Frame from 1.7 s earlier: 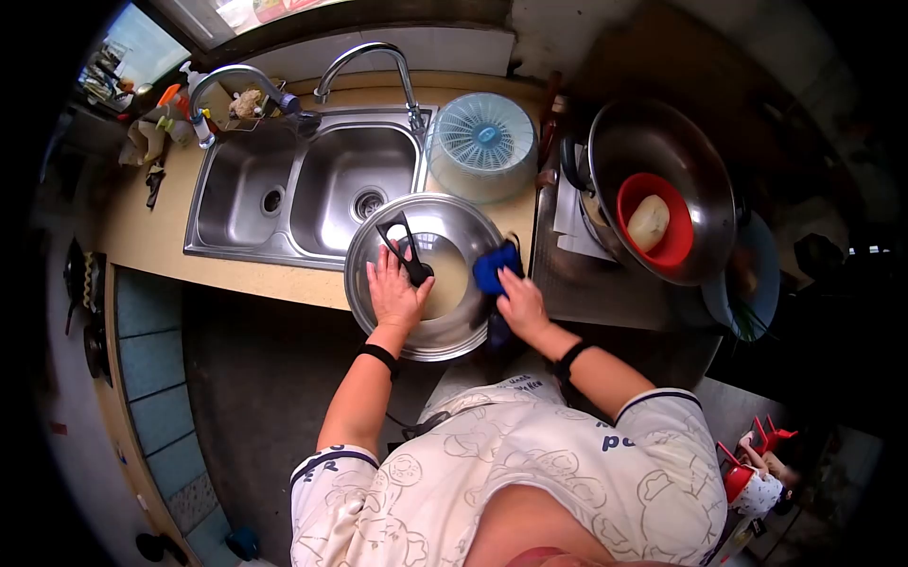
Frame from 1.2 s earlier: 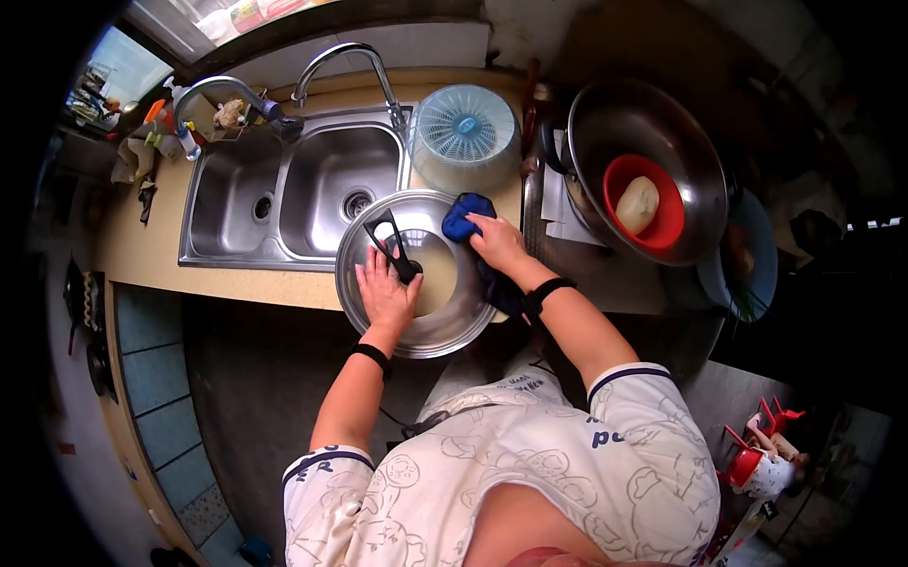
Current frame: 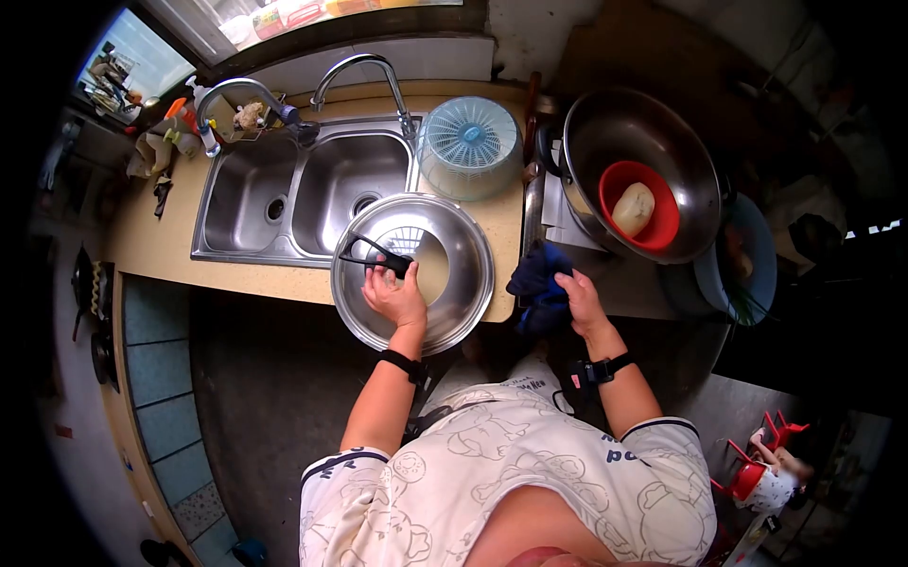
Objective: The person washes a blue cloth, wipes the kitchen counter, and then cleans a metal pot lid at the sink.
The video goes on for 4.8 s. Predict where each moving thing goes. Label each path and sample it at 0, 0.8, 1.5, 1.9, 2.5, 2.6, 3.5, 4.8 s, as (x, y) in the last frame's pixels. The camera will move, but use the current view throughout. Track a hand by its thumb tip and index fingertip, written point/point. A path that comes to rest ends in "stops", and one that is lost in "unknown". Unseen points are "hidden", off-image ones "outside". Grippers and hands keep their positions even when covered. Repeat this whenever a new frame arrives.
metal pot lid with glass center: (413, 274) (416, 260) (416, 262) (419, 265) (423, 267) (425, 267) (421, 261) (421, 254)
blue cloth: (539, 283) (439, 259) (446, 286) (427, 219) (471, 334) (479, 341) (470, 248) (447, 307)
left hand: (415, 259)/(386, 257) (417, 266)/(398, 229) (416, 266)/(399, 233) (419, 273)/(402, 238) (422, 267)/(404, 236) (423, 269)/(408, 237) (433, 271)/(393, 255) (397, 280)/(390, 245)
right hand: (558, 272)/(544, 263) (450, 298)/(434, 271) (471, 319)/(449, 300) (438, 231)/(426, 211) (488, 336)/(481, 327) (488, 335)/(480, 334) (481, 262)/(478, 236) (471, 317)/(460, 308)

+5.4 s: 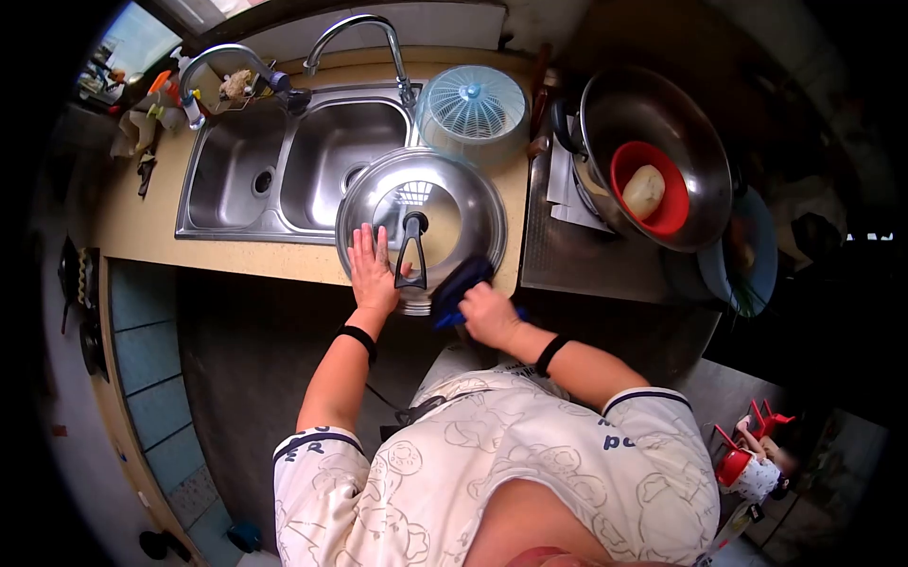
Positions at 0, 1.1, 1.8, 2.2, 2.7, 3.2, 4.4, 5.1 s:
metal pot lid with glass center: (420, 230) (413, 232) (407, 236) (412, 231) (408, 234) (408, 234) (411, 236) (338, 286)
blue cloth: (460, 292) (467, 230) (468, 224) (452, 269) (460, 207) (451, 220) (473, 299) (411, 362)
left hand: (406, 259)/(382, 222) (421, 229)/(412, 200) (420, 228)/(412, 203) (423, 228)/(415, 203) (423, 229)/(415, 202) (424, 235)/(409, 218) (410, 239)/(403, 230) (359, 306)/(340, 277)
right hand: (470, 315)/(472, 310) (477, 227)/(463, 213) (472, 218)/(460, 214) (436, 284)/(428, 274) (468, 199)/(452, 191) (464, 218)/(451, 201) (492, 294)/(472, 274) (439, 379)/(404, 364)

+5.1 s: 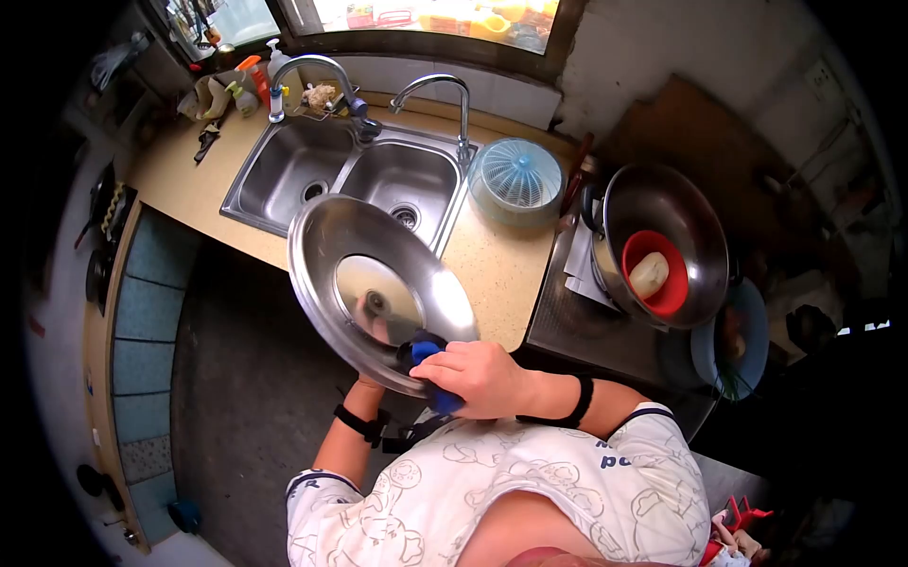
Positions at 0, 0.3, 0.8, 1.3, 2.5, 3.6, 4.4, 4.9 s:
metal pot lid with glass center: (380, 293) (418, 305) (432, 300) (449, 278) (445, 274) (425, 273) (411, 266) (426, 274)
blue cloth: (430, 367) (466, 344) (470, 351) (473, 333) (457, 335) (484, 274) (473, 269) (456, 307)
left hand: (388, 318)/(378, 290) (388, 322)/(399, 306) (373, 319)/(384, 303) (409, 323)/(405, 306) (408, 312)/(403, 303) (390, 326)/(391, 317) (397, 323)/(406, 326) (404, 334)/(409, 331)
right hand: (448, 389)/(425, 365) (463, 375)/(451, 364) (490, 377)/(462, 364) (491, 336)/(477, 332) (459, 348)/(441, 325) (499, 295)/(490, 288) (484, 290)/(473, 280) (475, 327)/(457, 321)

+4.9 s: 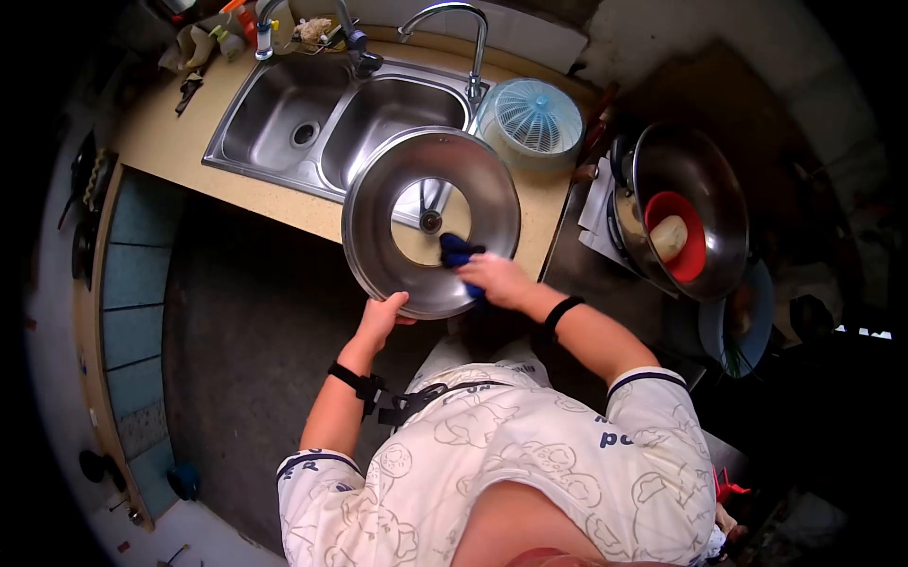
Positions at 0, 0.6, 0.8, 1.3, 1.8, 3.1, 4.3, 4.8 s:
metal pot lid with glass center: (430, 221) (439, 212) (433, 218) (434, 209) (427, 208) (414, 202) (430, 196) (404, 140)
blue cloth: (461, 258) (440, 273) (482, 238) (447, 267) (468, 259) (446, 250) (477, 238) (594, 304)
left hand: (404, 287)/(409, 284) (417, 279)/(416, 266) (397, 280)/(400, 268) (408, 276)/(408, 270) (426, 270)/(429, 264) (406, 271)/(408, 264) (390, 250)/(395, 244) (359, 169)/(370, 171)
right hand: (481, 280)/(462, 273) (459, 294)/(433, 273) (495, 258)/(479, 247) (466, 293)/(442, 278) (468, 274)/(449, 257) (456, 269)/(436, 253) (484, 242)/(478, 238) (613, 316)/(607, 294)

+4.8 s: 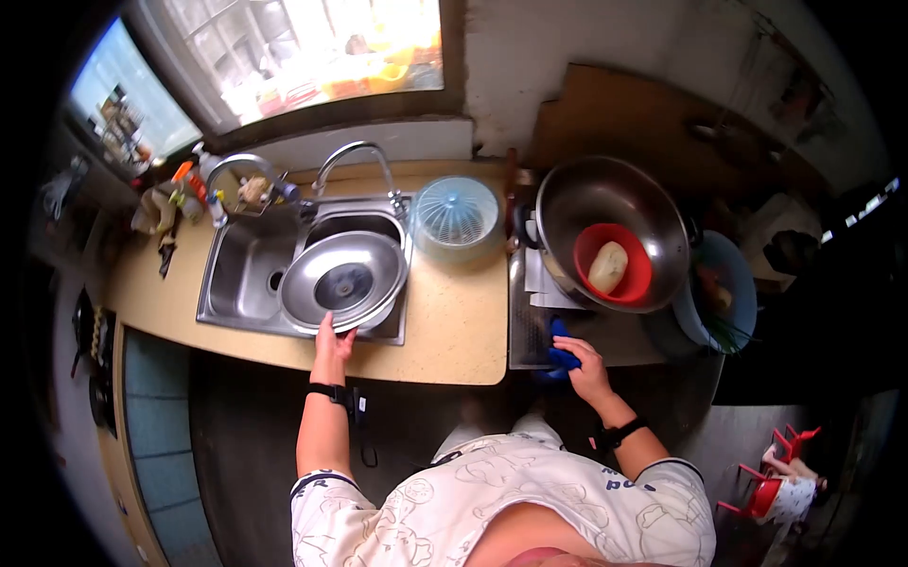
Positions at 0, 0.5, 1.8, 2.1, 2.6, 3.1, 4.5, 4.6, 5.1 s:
metal pot lid with glass center: (343, 283) (344, 285) (362, 292) stops
blue cloth: (559, 354) (652, 384) (791, 389) (801, 336) (789, 320) stops
white cover cloth: (782, 220) (782, 220) (782, 220) (782, 220) (782, 220) (773, 206) (773, 270) (777, 271) (806, 275)
left hand: (326, 307)/(337, 306) (318, 316)/(337, 321) (527, 364)/(522, 367) (571, 418)/(573, 418) (614, 510)/(610, 508) (760, 368)/(753, 365) (786, 296)/(789, 278) (787, 296)/(789, 280) (813, 260)/(809, 252)
right hand: (574, 360)/(559, 343) (660, 399)/(657, 377) (794, 393)/(796, 380) (801, 340)/(804, 326) (800, 278)/(800, 267) (811, 216)/(810, 210) (812, 272)/(815, 262) (823, 287)/(824, 278) (864, 286)/(866, 282)

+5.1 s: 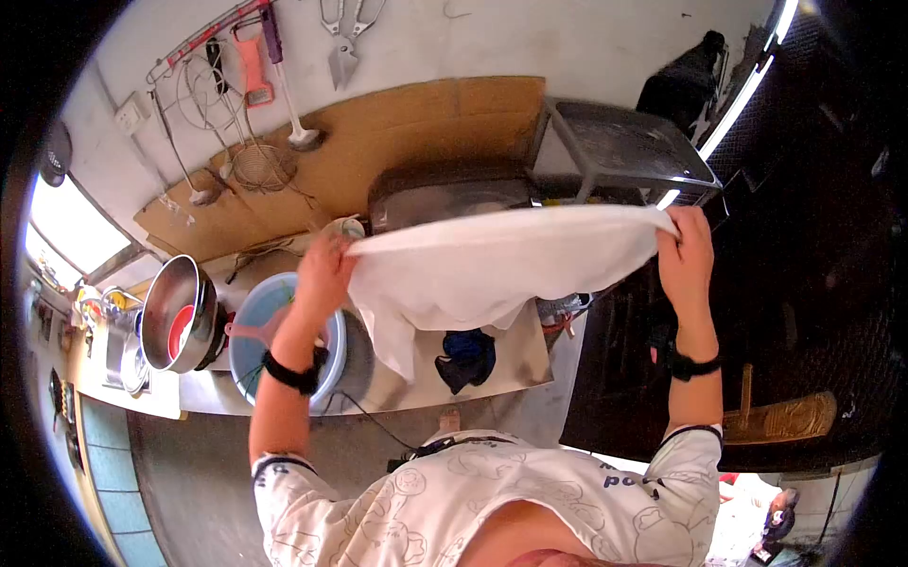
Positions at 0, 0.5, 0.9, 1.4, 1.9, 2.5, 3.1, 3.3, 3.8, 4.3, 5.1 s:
blue cloth: (465, 359) (465, 359) (454, 354) (538, 331) (595, 428) (667, 473) (740, 415) (750, 389) (784, 337) (809, 319) (825, 296)
white cover cloth: (490, 264) (459, 192) (458, 229) (458, 229) (458, 229) (458, 229) hidden hidden hidden hidden hidden
dark door with brass handle: (787, 333) (787, 333) (787, 333) (787, 333) (787, 333) (751, 329) (574, 243) (574, 243) (574, 243) (574, 243) hidden
left hand: (348, 252)/(345, 242) (369, 153)/(347, 108) (362, 284)/(346, 254) (356, 458)/(342, 447) unknown
right hand: (664, 222)/(667, 208) (525, 121)/(529, 88) (454, 361)/(442, 335) (526, 351)/(522, 335) (589, 406)/(593, 396) (650, 460)/(652, 448) (733, 413)/(728, 403) (746, 384)/(741, 374) (785, 330)/(783, 325) (810, 312)/(809, 309) (827, 291)/(826, 291)

